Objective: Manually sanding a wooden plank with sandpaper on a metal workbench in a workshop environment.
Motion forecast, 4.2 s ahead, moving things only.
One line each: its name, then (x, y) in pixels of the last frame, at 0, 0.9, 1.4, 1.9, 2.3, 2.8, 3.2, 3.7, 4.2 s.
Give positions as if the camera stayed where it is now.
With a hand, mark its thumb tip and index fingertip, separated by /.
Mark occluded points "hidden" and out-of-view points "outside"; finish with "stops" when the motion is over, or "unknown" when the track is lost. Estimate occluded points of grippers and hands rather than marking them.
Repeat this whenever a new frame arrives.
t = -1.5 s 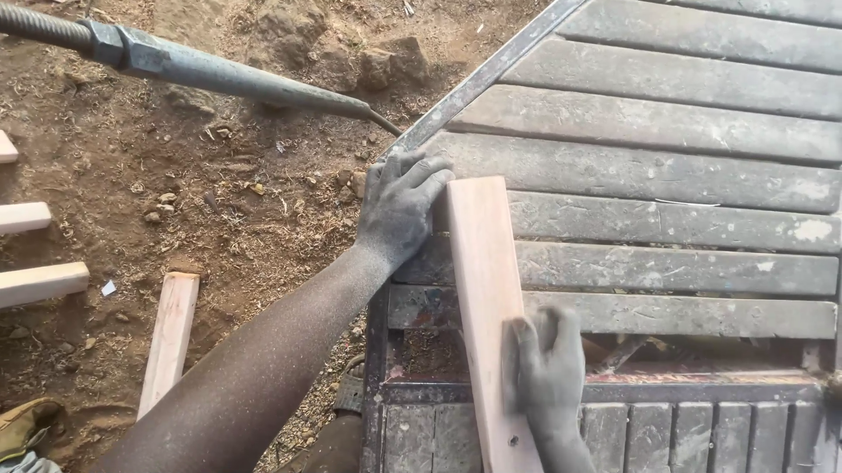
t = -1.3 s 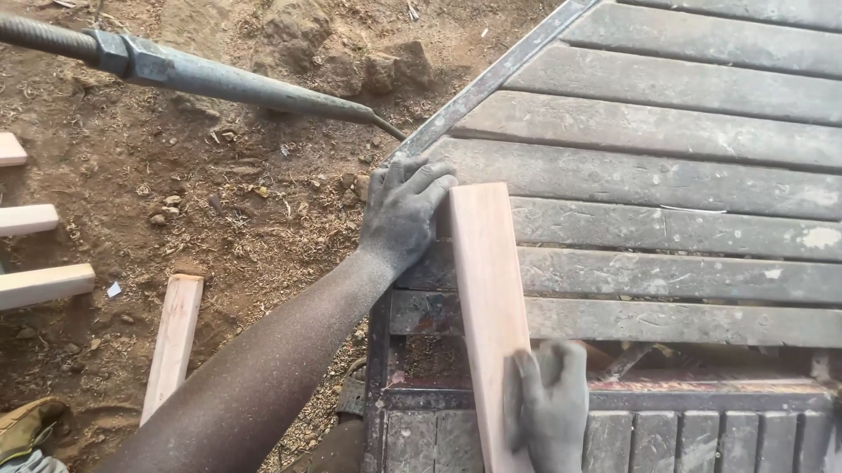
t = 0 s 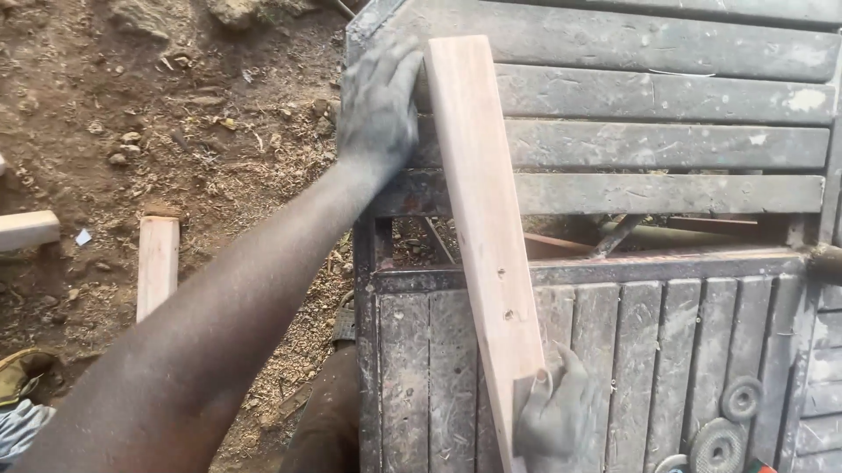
piece of gray sandpaper: (529, 407) outside (536, 450) (552, 464) (530, 398) (537, 399) (537, 406) (527, 366) (512, 375)
left hand: (401, 91)/(419, 60) (433, 296)/(429, 274) (444, 254)/(439, 263) (441, 259)/(438, 253) (455, 258)/(439, 259) (450, 255)/(437, 251) (456, 254)/(437, 245) (455, 258)/(438, 256) (452, 258)/(437, 257)
right hand: (542, 376)/(560, 348) outside/(587, 464) (558, 424)/(544, 398) (587, 419)/(579, 404) (555, 340)/(559, 326) (573, 348)/(581, 328) (572, 354)/(579, 339) (562, 316)/(566, 297) (538, 310)/(550, 303)

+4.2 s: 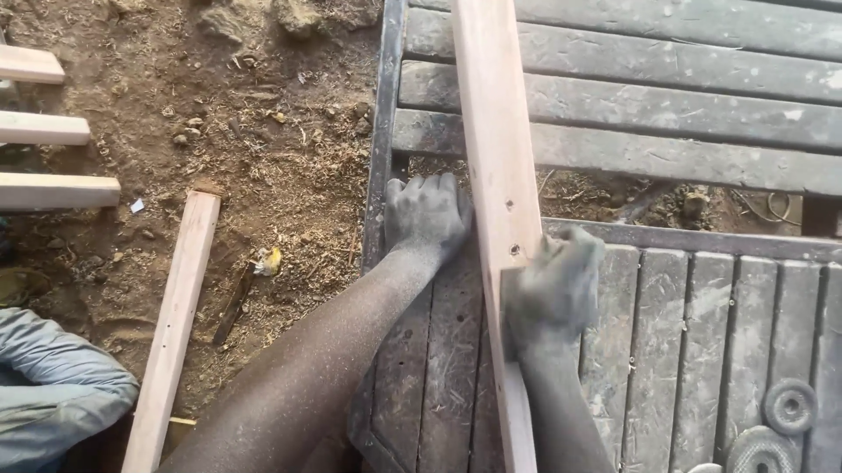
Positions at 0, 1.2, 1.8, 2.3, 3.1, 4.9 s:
piece of gray sandpaper: (514, 306) (522, 316) (522, 310) (523, 285) (526, 303) outside
left hand: (464, 194)/(450, 194) (470, 190)/(451, 193) (464, 190)/(448, 188) (465, 188)/(450, 189) (466, 191)/(449, 190) (486, 188)/(456, 195)
right hand: (546, 237)/(559, 232) (497, 342)/(501, 292) (503, 350)/(494, 299) (519, 332)/(494, 267) (526, 351)/(495, 288) outside

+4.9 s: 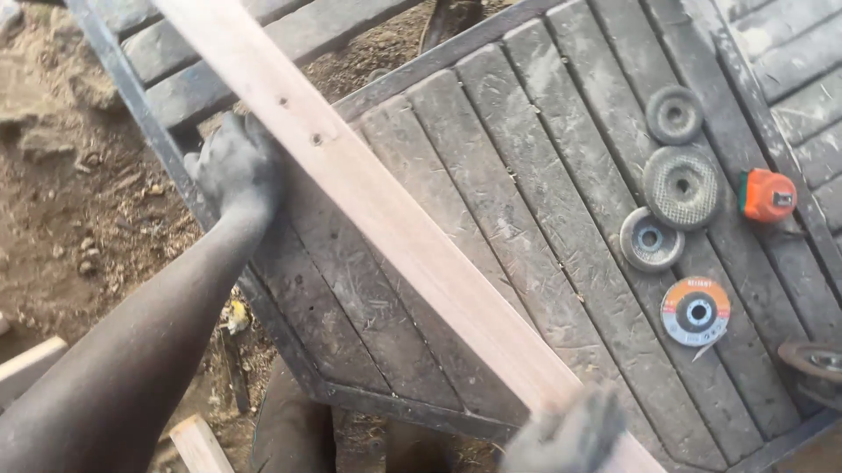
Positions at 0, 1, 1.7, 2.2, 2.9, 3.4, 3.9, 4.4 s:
piece of gray sandpaper: (585, 414) (419, 303) outside outside (450, 281) (586, 452) outside outside
left hand: (251, 108)/(257, 137) (412, 147)/(386, 150) (403, 145)/(383, 150) (406, 143)/(383, 148) (410, 152)/(388, 150) (406, 141)/(382, 144) (531, 301)/(508, 288) (618, 358)/(575, 347)
right hand: (530, 388)/(574, 370) (399, 311)/(413, 276) (575, 472)/(606, 467) (575, 445)/(599, 432) (412, 283)/(441, 256) (549, 413)/(593, 413) outside outside

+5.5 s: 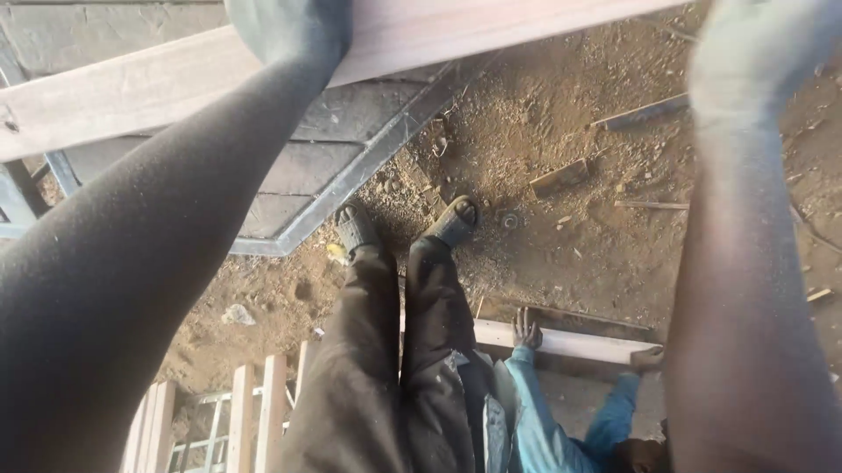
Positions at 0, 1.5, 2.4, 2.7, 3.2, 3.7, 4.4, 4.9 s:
piece of gray sandpaper: hidden outside outside outside outside (418, 45) outside outside
left hand: outside/(322, 4) outside outside outside outside outside outside outside
right hand: outside (458, 61)/outside (517, 15)/outside outside outside (381, 101)/(388, 43) outside outside

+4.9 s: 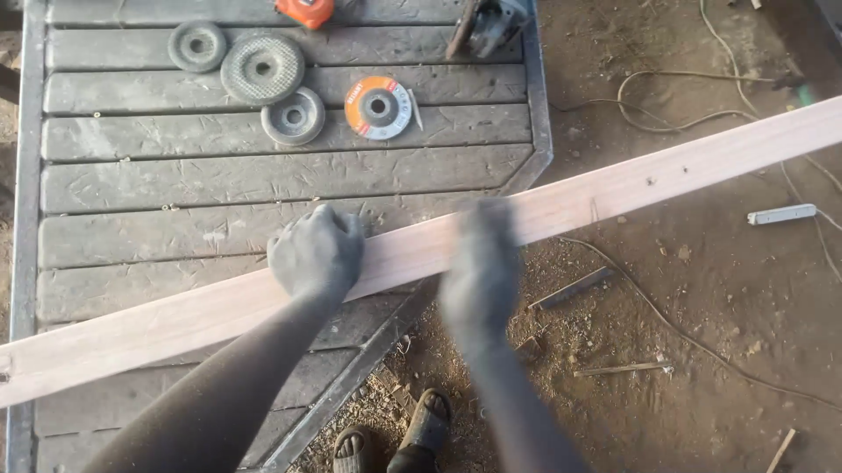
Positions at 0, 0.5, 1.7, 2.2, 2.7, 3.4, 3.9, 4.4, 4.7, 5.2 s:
piece of gray sandpaper: (485, 221) (678, 157) (584, 178) (685, 140) (824, 111) (817, 140) (804, 152) (775, 161) (762, 163) (672, 188)
left hand: (349, 217)/(339, 238) (348, 215)/(335, 238) (466, 170)/(447, 210) (475, 159)/(464, 203) (473, 159)/(465, 202) (472, 166)/(456, 201) (477, 167)/(459, 200) (474, 168)/(457, 203) stops
right hand: (461, 227)/(464, 208) (656, 174)/(656, 152) (578, 209)/(569, 186) (667, 175)/(666, 149) (824, 118)/(816, 108) (801, 153)/(800, 132) (783, 162)/(782, 139) (767, 201)/(750, 170) (773, 206)/(751, 173) (668, 227)/(655, 196)

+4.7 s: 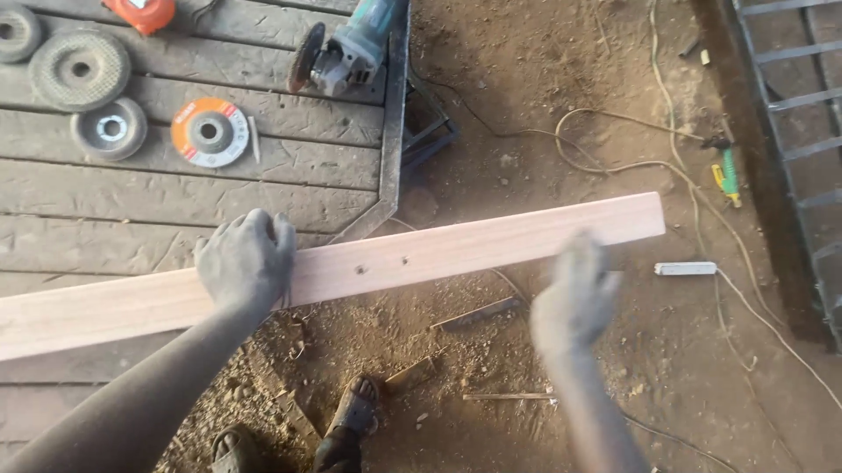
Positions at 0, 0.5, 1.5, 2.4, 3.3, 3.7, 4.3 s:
piece of gray sandpaper: (581, 252) (488, 265) (526, 273) (480, 247) (374, 269) (464, 252) (50, 328)
left hand: (285, 218)/(272, 245) (284, 220)/(270, 246) (286, 222)/(272, 247) (287, 222)/(274, 247) (276, 217)/(277, 241) (287, 233)/(287, 240) outside
right hand: (583, 296)/(571, 260) (481, 302)/(467, 271) (504, 287)/(503, 260) (459, 269)/(453, 238) (352, 295)/(345, 267) (455, 290)/(441, 239) (43, 352)/(9, 318)

